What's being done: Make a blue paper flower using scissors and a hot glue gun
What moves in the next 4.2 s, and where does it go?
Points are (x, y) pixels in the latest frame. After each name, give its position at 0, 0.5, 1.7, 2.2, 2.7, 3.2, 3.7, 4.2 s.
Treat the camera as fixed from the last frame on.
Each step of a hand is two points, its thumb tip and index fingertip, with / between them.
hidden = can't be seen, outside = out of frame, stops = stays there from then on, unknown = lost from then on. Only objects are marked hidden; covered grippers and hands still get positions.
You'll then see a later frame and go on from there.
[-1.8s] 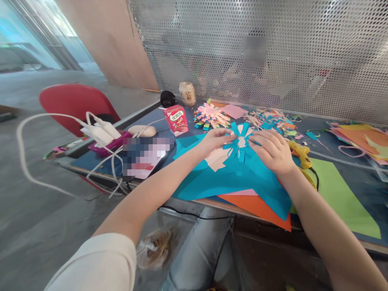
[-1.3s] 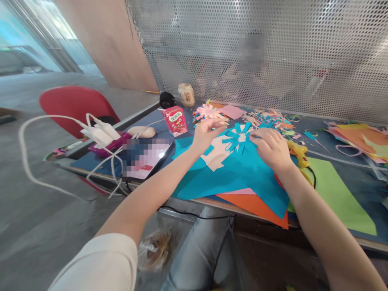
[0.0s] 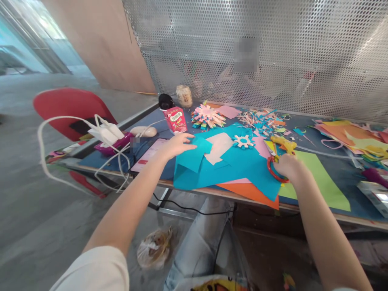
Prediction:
small blue paper sheet: (193, 158) (215, 153) (234, 145) (235, 145) (237, 151) (232, 156) (219, 150) (206, 145)
red and yellow handled scissors: (274, 162) hidden (257, 157) (257, 157) (258, 159) (256, 162) (275, 154) (284, 149)
left hand: (199, 147)/(195, 138) (210, 146)/(205, 138) (232, 140)/(226, 137) (233, 141)/(226, 137) (236, 147)/(231, 140) (228, 149)/(224, 143) unknown

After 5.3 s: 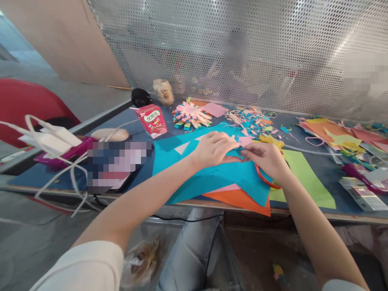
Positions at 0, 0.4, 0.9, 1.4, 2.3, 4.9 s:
thin blue paper strip: (240, 152) (236, 154) (234, 154) (234, 153) (230, 152) hidden
left hand: (238, 161)/(234, 148) (239, 166)/(236, 141) (235, 164)/(232, 128) (233, 162)/(231, 135) (231, 160)/(228, 130) (231, 157)/(230, 149)
right hand: (241, 153)/(240, 157) (238, 159)/(238, 162) (238, 157)/(237, 160) (234, 155)/(233, 158) (235, 155)/(233, 157) (249, 133)/(242, 131)

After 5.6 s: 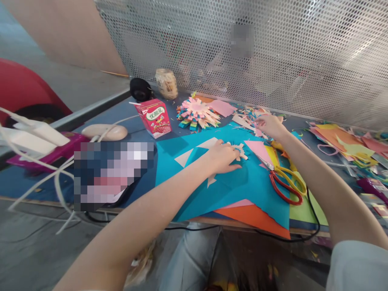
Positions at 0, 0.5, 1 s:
left hand: (240, 167)/(236, 160) (237, 139)/(232, 125) unknown

